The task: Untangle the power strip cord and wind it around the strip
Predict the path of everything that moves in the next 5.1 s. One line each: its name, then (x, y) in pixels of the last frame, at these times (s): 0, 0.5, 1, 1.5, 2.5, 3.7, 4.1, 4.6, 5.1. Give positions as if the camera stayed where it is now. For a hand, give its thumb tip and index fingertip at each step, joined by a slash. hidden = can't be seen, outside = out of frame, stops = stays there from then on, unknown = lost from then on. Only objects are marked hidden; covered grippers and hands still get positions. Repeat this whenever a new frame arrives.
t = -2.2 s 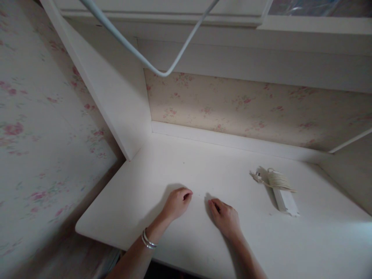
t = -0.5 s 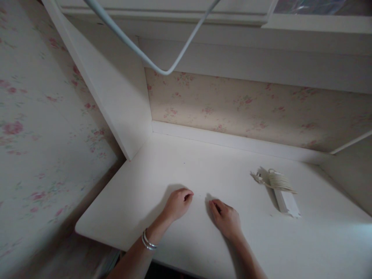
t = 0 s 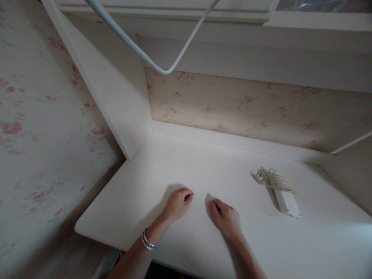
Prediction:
white power strip with cord: (283, 193) (283, 193) (283, 193) (283, 193) (283, 193) (282, 190) (278, 190) (216, 181) (203, 182)
left hand: (191, 195)/(195, 197) (191, 195)/(196, 197) (191, 195)/(195, 197) (191, 195)/(196, 197) (191, 195)/(195, 197) (191, 195)/(196, 197) (192, 196)/(196, 198) (215, 189)/(216, 183) (208, 187)/(206, 177)
right hand: (212, 202)/(211, 205) (212, 202)/(210, 204) (212, 203)/(210, 205) (211, 202)/(210, 205) (211, 202)/(210, 205) (279, 192)/(290, 185) (271, 188)/(287, 185) (218, 184)/(222, 178) (208, 186)/(207, 178)

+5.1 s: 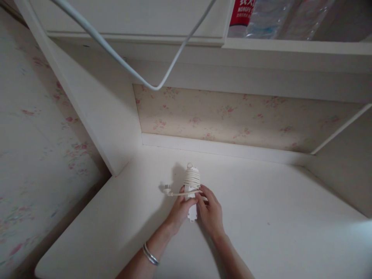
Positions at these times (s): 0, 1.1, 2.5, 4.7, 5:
white power strip with cord: (192, 192) (205, 217) (197, 208) (200, 205) (203, 214)
left hand: (198, 198)/(197, 187) (201, 226)/(209, 211) (192, 211)/(201, 208) (195, 206)/(203, 204) (191, 201)/(206, 214)
right hand: (200, 197)/(198, 189) (228, 185)/(223, 184) (217, 189)/(212, 185) (209, 192)/(206, 190) unknown

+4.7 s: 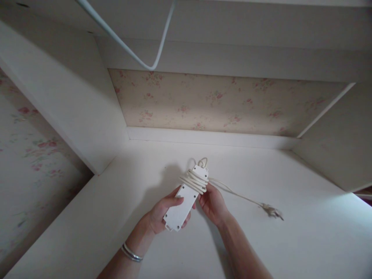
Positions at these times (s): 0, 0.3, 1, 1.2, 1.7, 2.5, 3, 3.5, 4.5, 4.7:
white power strip with cord: (187, 197) (189, 207) (176, 188) (178, 189) (188, 204) (192, 213) (193, 212) (192, 217) (185, 205) (190, 212)
left hand: (183, 198)/(192, 195) (179, 194)/(195, 205) (175, 181)/(184, 186) (175, 182)/(186, 191) (183, 200)/(192, 198) (186, 216)/(195, 206) (190, 216)/(197, 206) (192, 218)/(197, 208) (178, 205)/(191, 200) (184, 215)/(194, 205)

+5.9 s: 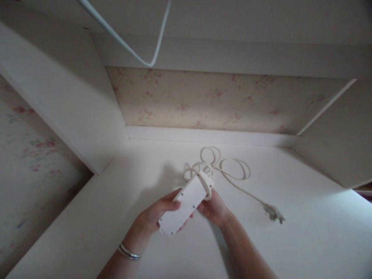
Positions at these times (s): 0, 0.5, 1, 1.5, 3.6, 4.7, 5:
white power strip with cord: (186, 204) (188, 202) (175, 189) (174, 230) (110, 189) stops
left hand: (181, 203)/(192, 196) (190, 200)/(193, 197) (172, 186)/(183, 192) (163, 240)/(177, 225) (121, 188)/(117, 177) (202, 196)/(200, 197) (193, 191)/(192, 192)
right hand: (196, 183)/(191, 192) (235, 170)/(230, 173) (198, 178)/(191, 179) (219, 168)/(213, 165) (290, 182)/(285, 177) (248, 206)/(253, 212) (270, 203)/(271, 204)

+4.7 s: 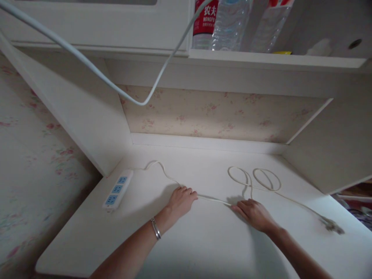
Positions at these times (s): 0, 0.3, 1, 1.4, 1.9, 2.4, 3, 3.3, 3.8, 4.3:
left hand: (196, 199)/(194, 199) (188, 194)/(187, 195) (143, 197)/(145, 190) (134, 205)/(135, 199) (147, 213)/(148, 215) (147, 216)/(150, 217) stops
right hand: (235, 208)/(239, 213) (254, 206)/(256, 207) (232, 213)/(230, 206) (201, 221)/(194, 213) stops

